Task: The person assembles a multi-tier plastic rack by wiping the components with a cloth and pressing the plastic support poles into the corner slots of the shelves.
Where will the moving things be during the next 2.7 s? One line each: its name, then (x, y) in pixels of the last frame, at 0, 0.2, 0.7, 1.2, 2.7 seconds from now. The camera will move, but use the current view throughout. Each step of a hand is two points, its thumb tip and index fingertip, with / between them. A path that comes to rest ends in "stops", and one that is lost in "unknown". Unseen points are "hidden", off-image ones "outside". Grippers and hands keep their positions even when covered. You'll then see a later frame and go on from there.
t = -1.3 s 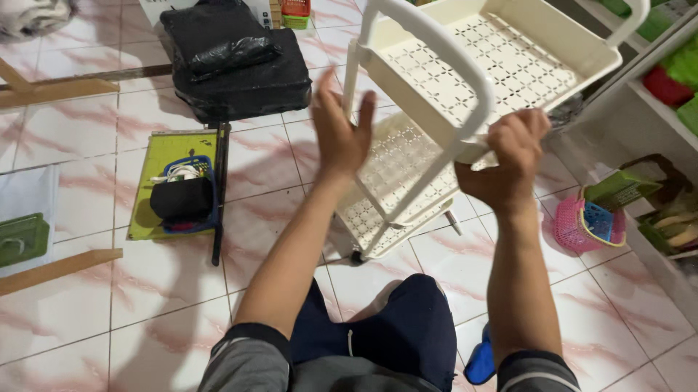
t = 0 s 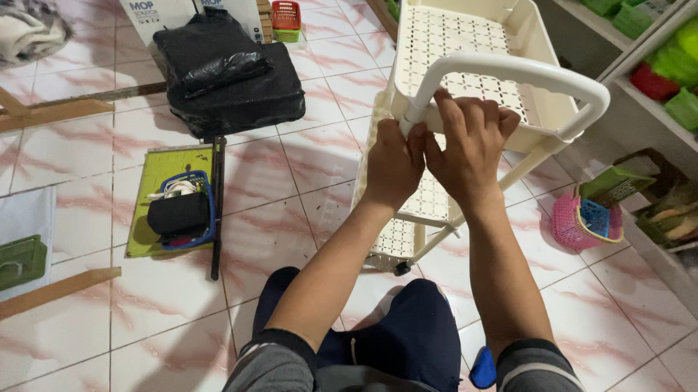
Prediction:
cream three-tier plastic rolling rack: (464, 125) (463, 123) (466, 120) (460, 114) (401, 115)
left hand: (422, 127)/(398, 127) (422, 127)/(399, 130) (422, 110)/(412, 82) (420, 106)/(416, 90) (437, 179)/(410, 162)
right hand: (427, 126)/(439, 91) (424, 124)/(434, 93) (421, 114)/(431, 102) (444, 140)/(469, 118) (488, 173)/(486, 150)

